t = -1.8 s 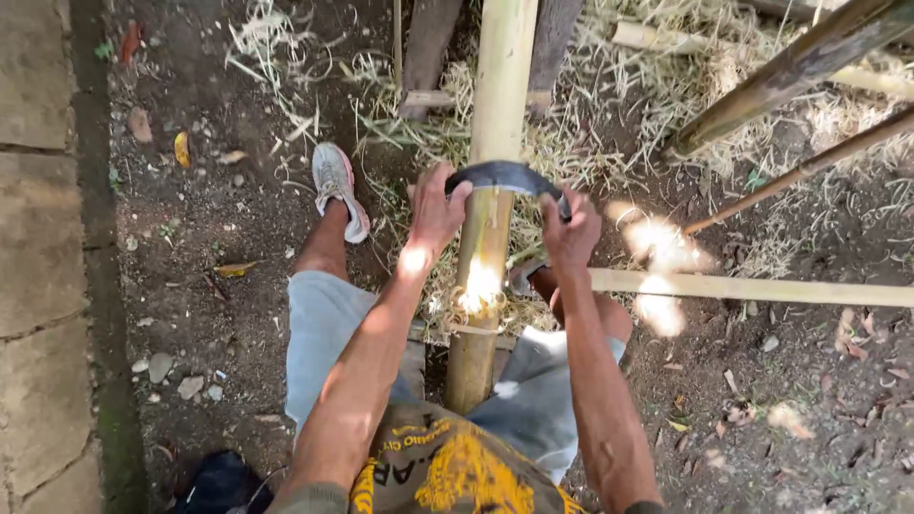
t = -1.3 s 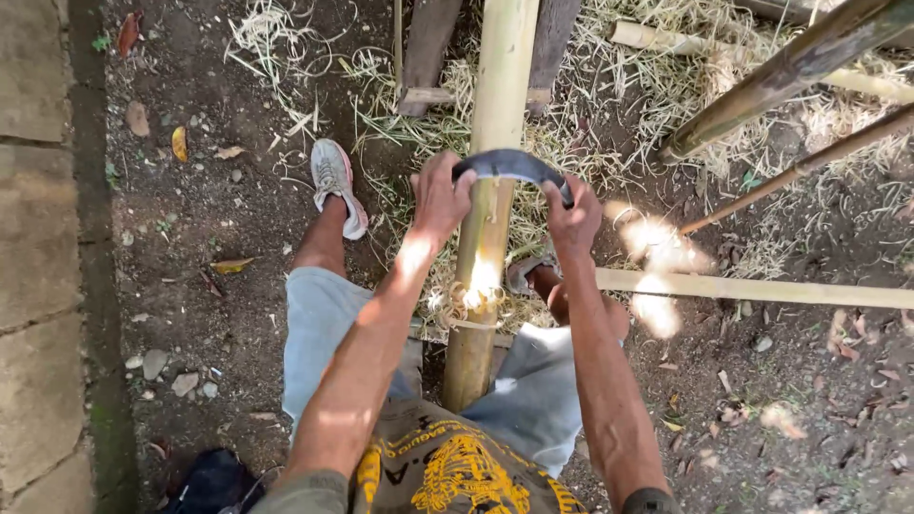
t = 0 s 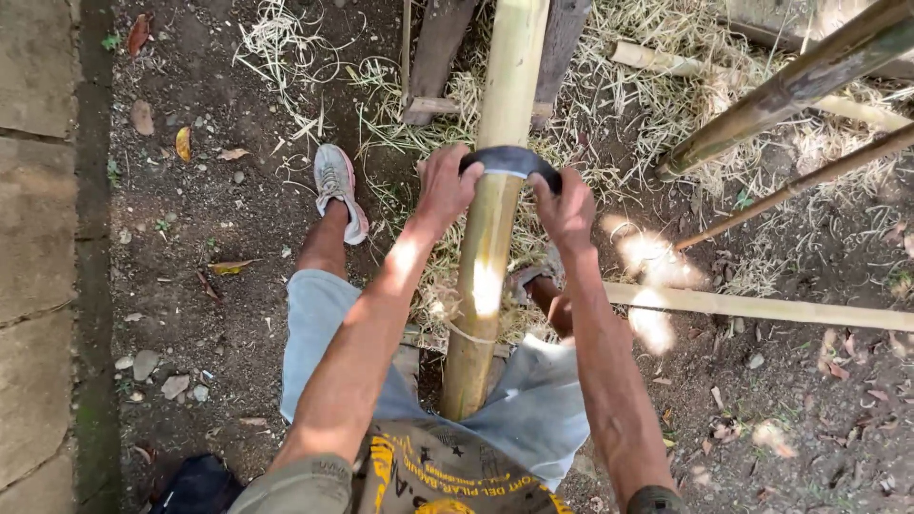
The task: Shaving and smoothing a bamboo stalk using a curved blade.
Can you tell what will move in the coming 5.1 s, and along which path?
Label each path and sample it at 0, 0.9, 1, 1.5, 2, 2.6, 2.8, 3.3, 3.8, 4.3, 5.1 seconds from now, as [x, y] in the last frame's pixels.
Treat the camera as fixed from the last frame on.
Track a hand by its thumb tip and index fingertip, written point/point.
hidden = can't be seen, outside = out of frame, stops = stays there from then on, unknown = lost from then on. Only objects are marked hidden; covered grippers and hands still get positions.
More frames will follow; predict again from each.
curved dark metal blade: [508, 158] [502, 283] [502, 289] [506, 176] [501, 183] [495, 266] [503, 181] [493, 235] [491, 257] [493, 282] [502, 214]
left hand: [477, 165]/[469, 169] [469, 281]/[463, 285] [470, 294]/[462, 295] [467, 185]/[462, 190] [465, 190]/[464, 198] [456, 269]/[454, 269] [467, 189]/[465, 196] [455, 241]/[454, 243] [452, 268]/[452, 274] [451, 288]/[451, 283] [466, 225]/[454, 229]
right hand: [537, 172]/[554, 174] [525, 296]/[537, 288] [523, 300]/[533, 296] [518, 178]/[537, 186] [518, 193]/[540, 202] [508, 270]/[531, 278] [520, 186]/[544, 198] [503, 240]/[527, 250] [507, 262]/[526, 261] [508, 293]/[527, 287] [539, 230]/[549, 239]

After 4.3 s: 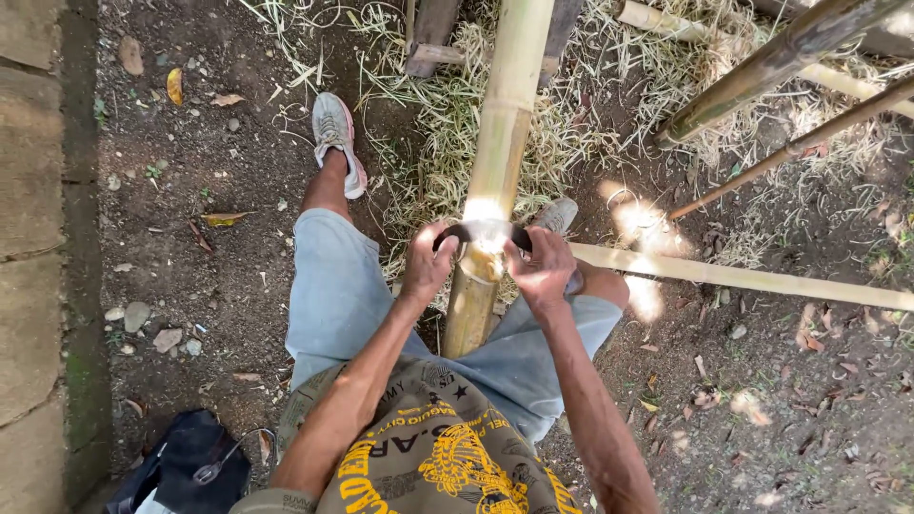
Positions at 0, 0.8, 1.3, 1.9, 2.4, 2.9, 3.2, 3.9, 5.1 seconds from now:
curved dark metal blade: [493, 231] [503, 163] [509, 138] [510, 122] [505, 164] [502, 230] [514, 128] [513, 103] [466, 241]
thick pale bamboo stalk: [498, 157] [498, 157] [498, 157] [498, 157] [498, 157] [498, 157] [498, 157] [498, 157] [483, 141]
left hand: [452, 237]/[451, 234] [467, 172]/[454, 176] [471, 143]/[455, 154] [472, 135]/[456, 133] [465, 172]/[452, 172] [466, 245]/[455, 244] [473, 141]/[463, 152] [477, 112]/[460, 114] [509, 180]/[488, 144]
right hand: [507, 241]/[526, 234] [539, 180]/[550, 191] [544, 144]/[554, 155] [540, 132]/[554, 134] [535, 175]/[549, 172] [531, 237]/[541, 230] [542, 136]/[547, 140] [544, 110]/[548, 117] [501, 239]/[516, 236]

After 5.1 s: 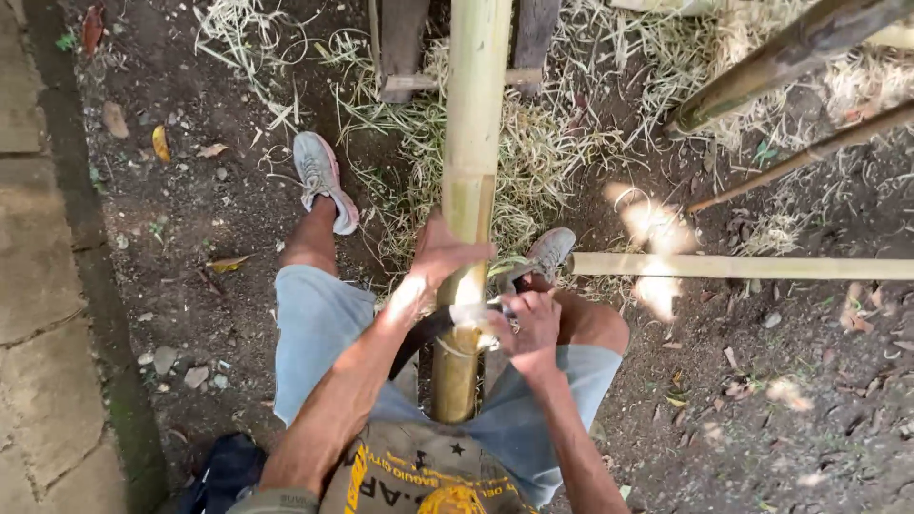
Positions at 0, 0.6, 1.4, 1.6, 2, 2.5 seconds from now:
curved dark metal blade: [454, 317] [470, 227] [469, 180] [466, 150] [469, 172] [467, 206]
left hand: [492, 251]/[470, 211] [435, 235]/[428, 227] [437, 197]/[432, 205] [435, 169]/[422, 176] [435, 189]/[428, 195] [435, 221]/[427, 231]
right hand: [490, 311]/[505, 307] [505, 239]/[519, 235] [507, 180]/[525, 178] [510, 156]/[524, 157] [509, 178]/[524, 170] [508, 211]/[523, 207]

